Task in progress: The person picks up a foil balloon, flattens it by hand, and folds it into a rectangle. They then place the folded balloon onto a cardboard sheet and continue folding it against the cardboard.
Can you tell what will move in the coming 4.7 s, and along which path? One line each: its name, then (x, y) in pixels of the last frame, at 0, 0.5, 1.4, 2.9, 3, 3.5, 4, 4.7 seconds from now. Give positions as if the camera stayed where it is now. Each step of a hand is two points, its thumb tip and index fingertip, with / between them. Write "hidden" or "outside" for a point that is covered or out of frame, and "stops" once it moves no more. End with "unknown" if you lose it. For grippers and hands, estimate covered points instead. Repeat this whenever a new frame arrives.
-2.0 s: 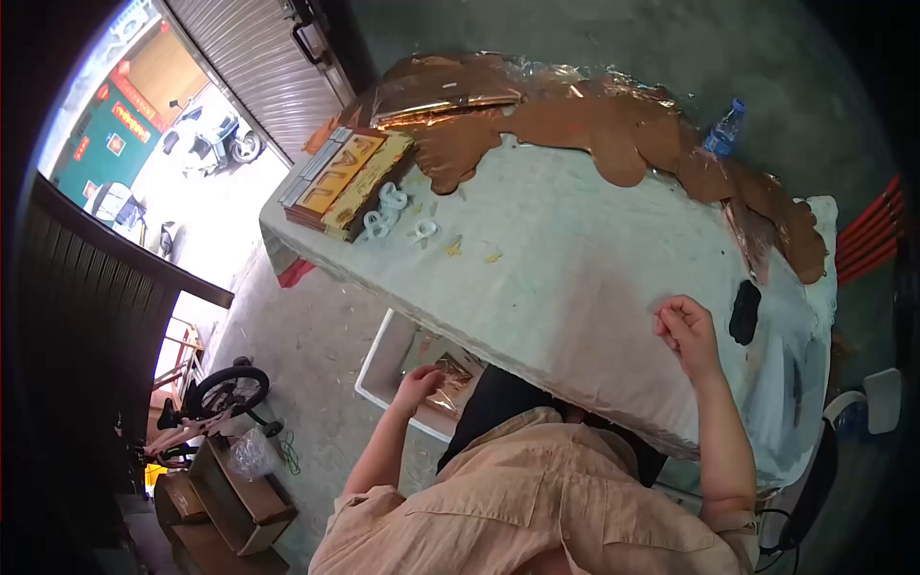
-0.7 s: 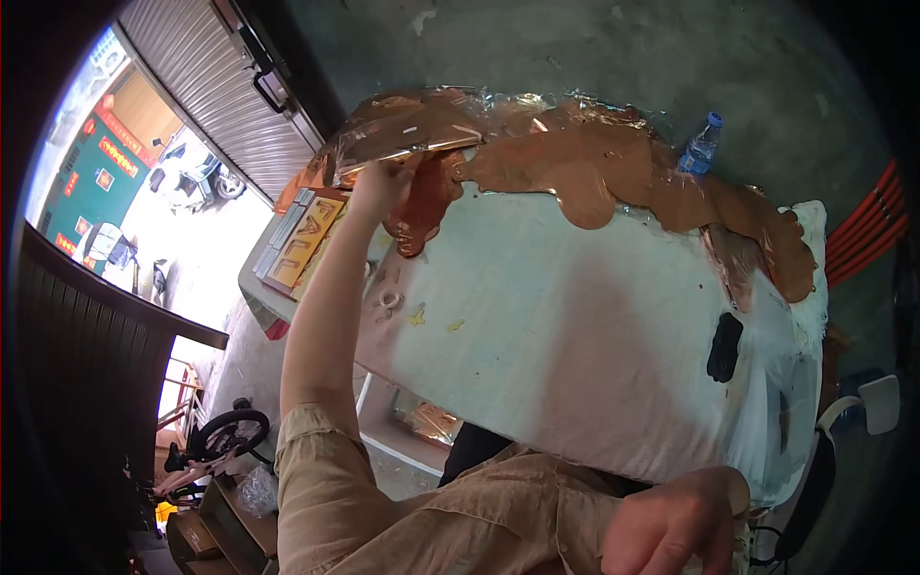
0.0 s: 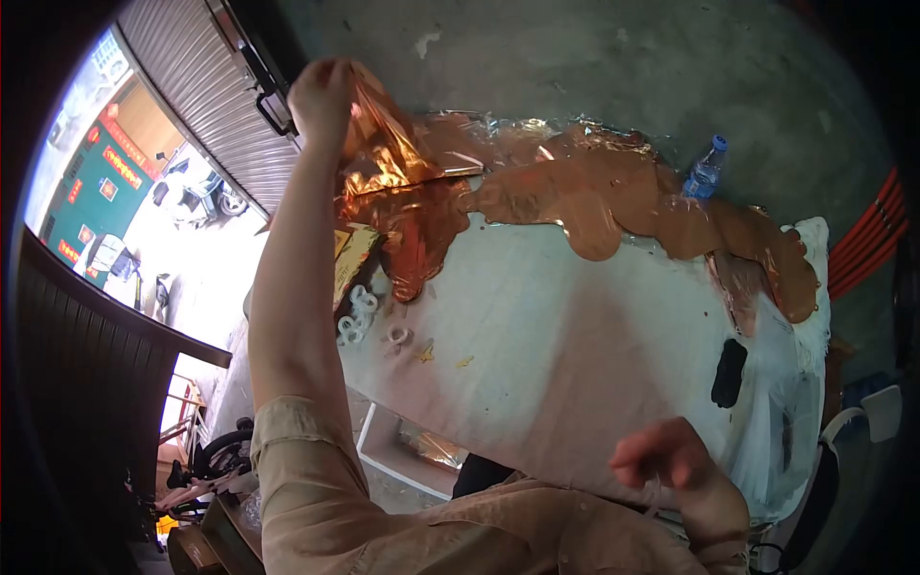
copper foil letter A balloon: (377, 144) (537, 260) (570, 398) (575, 385) (579, 389) (635, 387) (508, 418) (490, 415)
copper foil letter L balloon: (733, 237) (733, 237) (733, 237) (662, 143) (628, 187) (564, 341) (557, 354) (559, 365)
left hand: (349, 64)/(341, 66) (579, 412)/(590, 396) (539, 372)/(542, 327) (549, 330)/(549, 299) (551, 332)/(552, 299) (540, 333)/(549, 301) (527, 362)/(538, 328) (509, 365)/(523, 330)
right hand: (686, 475)/(606, 461) (676, 333)/(658, 324) (594, 328)/(611, 307) (692, 137)/(689, 130) (659, 258)/(660, 238) (588, 460)/(570, 426) (566, 378)/(574, 331) unknown

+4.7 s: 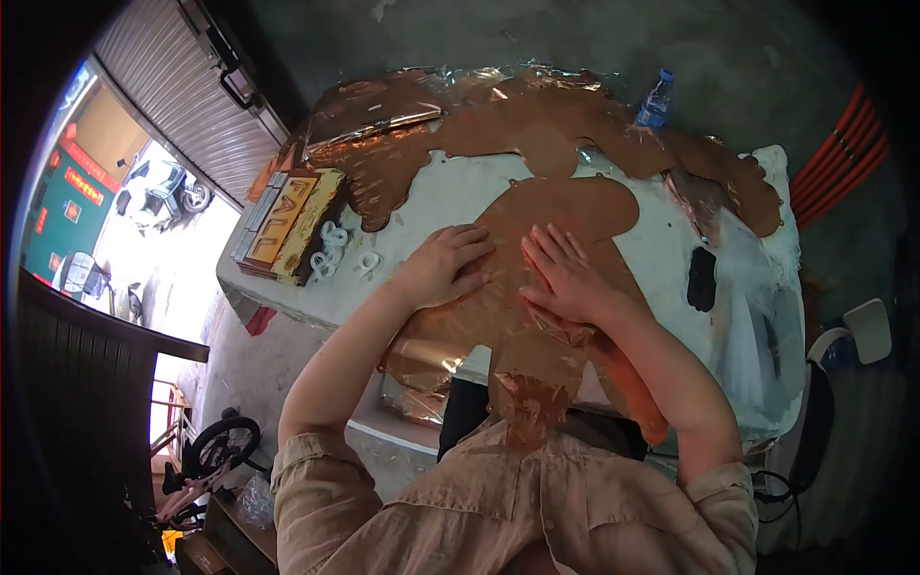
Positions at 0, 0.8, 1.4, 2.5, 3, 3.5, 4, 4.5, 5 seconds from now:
copper foil letter A balloon: (467, 319) (467, 312) (573, 314) (606, 307) (610, 298) (609, 295) stops
copper foil letter L balloon: (532, 295) (530, 292) (528, 292) (539, 283) stops
left hand: (481, 277)/(491, 243) (509, 238)/(514, 228) (509, 242)/(514, 228) stops

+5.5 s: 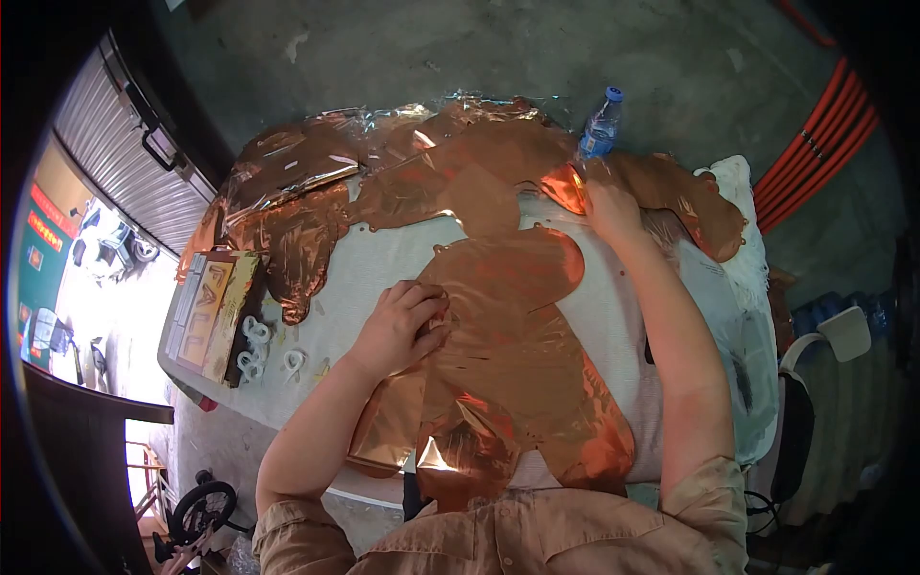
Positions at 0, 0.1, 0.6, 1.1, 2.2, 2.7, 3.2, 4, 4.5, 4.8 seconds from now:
copper foil letter A balloon: (553, 368) (554, 370) (558, 385) (410, 394) (408, 397) (407, 397) (405, 398) (405, 397) (396, 408) (392, 376)
copper foil letter L balloon: (670, 188) (671, 188) (654, 180) (497, 364) (492, 374) (489, 366) (485, 362) (481, 368) (480, 381) (478, 376)
left hand: (438, 331)/(444, 302) (437, 332)/(445, 303) (440, 332)/(443, 306) (439, 329)/(443, 307) (436, 329)/(442, 305) (433, 329)/(442, 304) (429, 326)/(438, 310) (428, 326)/(438, 309) (412, 343)/(413, 327) (413, 468)/(413, 444)
right hand: (589, 192)/(583, 164) (595, 196)/(593, 184) (667, 156)/(681, 158) (512, 483)/(500, 472) (559, 398)/(549, 380) (553, 348)/(546, 333) (548, 345)/(543, 329) (463, 337)/(469, 289) stops

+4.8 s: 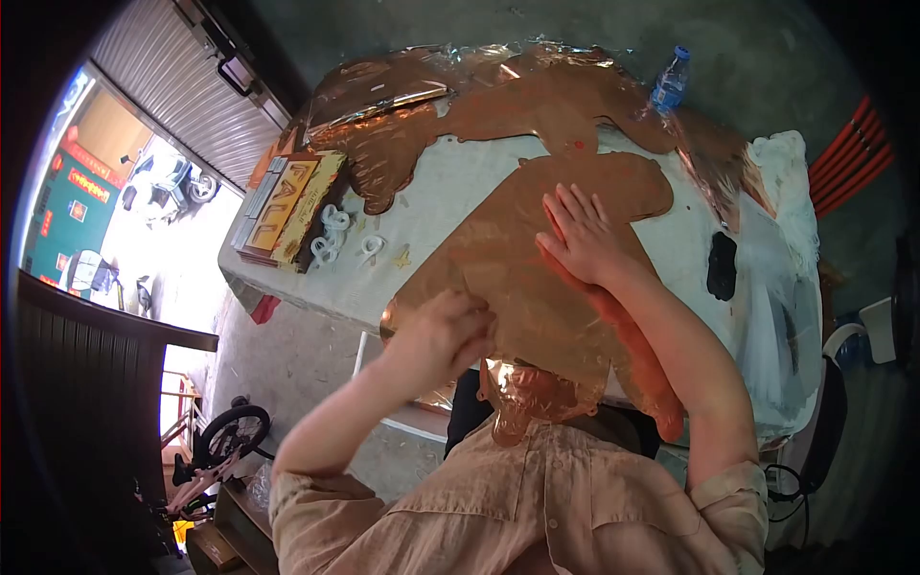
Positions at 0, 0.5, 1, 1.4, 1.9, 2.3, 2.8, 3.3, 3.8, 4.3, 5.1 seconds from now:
copper foil letter A balloon: (467, 273) (465, 277) (463, 280) (462, 284) (463, 284) (464, 285) (464, 285) (467, 283) (469, 280) (471, 278) (480, 287)
left hand: (483, 351)/(487, 326) (497, 375)/(497, 347) (500, 353)/(486, 353) (488, 366)/(473, 363) (498, 384)/(507, 376) (500, 386)/(510, 389) (496, 386)/(498, 395) (497, 383)/(500, 392) (494, 384)/(499, 389) (484, 370)/(482, 371) (542, 225)/(540, 204)

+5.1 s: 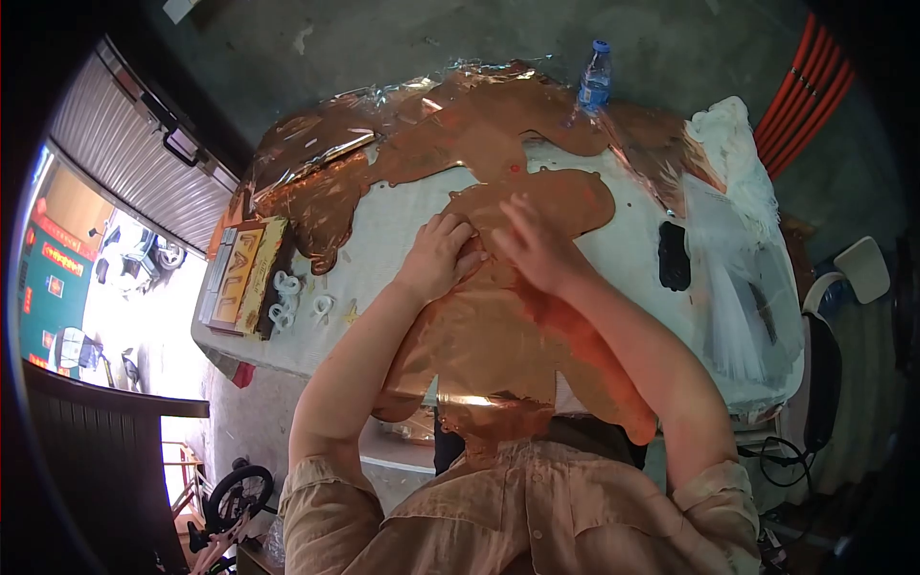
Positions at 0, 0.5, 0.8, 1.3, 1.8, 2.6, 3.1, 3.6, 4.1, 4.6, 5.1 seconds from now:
left hand: (479, 256)/(473, 235) (477, 254)/(475, 234) (476, 253)/(476, 234) (485, 266)/(475, 235) (485, 267)/(473, 233) (489, 269)/(472, 243) (484, 267)/(473, 239) (423, 255)/(428, 246) (441, 246)/(450, 230) stops
right hand: (495, 237)/(504, 205) (563, 276)/(553, 259) (561, 277)/(551, 258) (563, 278)/(551, 258) (561, 280)/(550, 257) (554, 264)/(547, 243) (509, 312)/(520, 250) (509, 311)/(519, 250) (509, 313)/(518, 250) (512, 315)/(520, 251) (516, 316)/(523, 252)

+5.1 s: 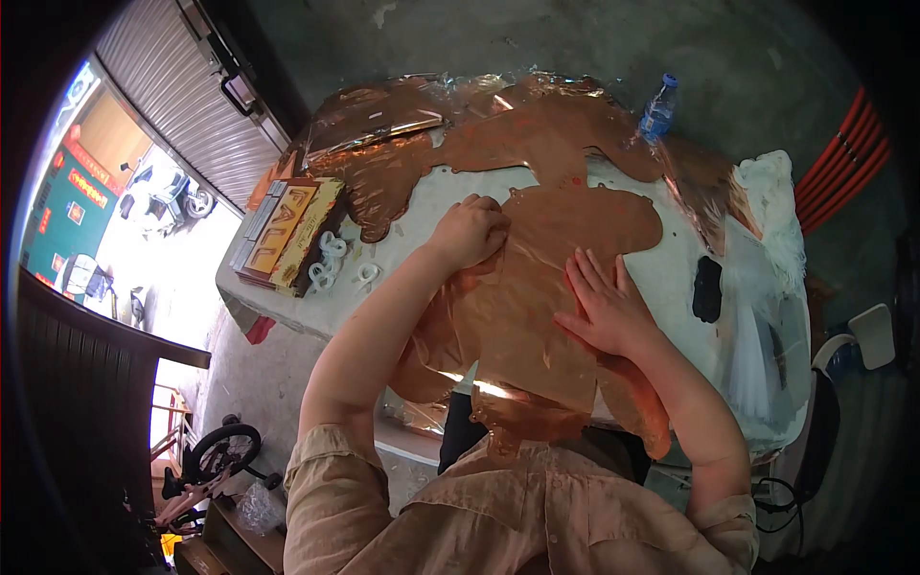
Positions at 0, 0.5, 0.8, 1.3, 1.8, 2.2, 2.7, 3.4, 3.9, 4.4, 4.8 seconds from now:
copper foil letter A balloon: (460, 313) (461, 310) (463, 307) (461, 308) (468, 309) (473, 310) (477, 300) (473, 300) (470, 304) (459, 322) (456, 320)
left hand: (497, 235)/(504, 224) (501, 229)/(508, 221) (502, 220)/(512, 208) (498, 222)/(510, 208) (476, 295)/(485, 287) (524, 216)/(515, 213) (519, 221)/(501, 217) (517, 217)/(502, 206) (498, 212)/(496, 206) (499, 246)/(503, 229) (501, 254)/(502, 228)

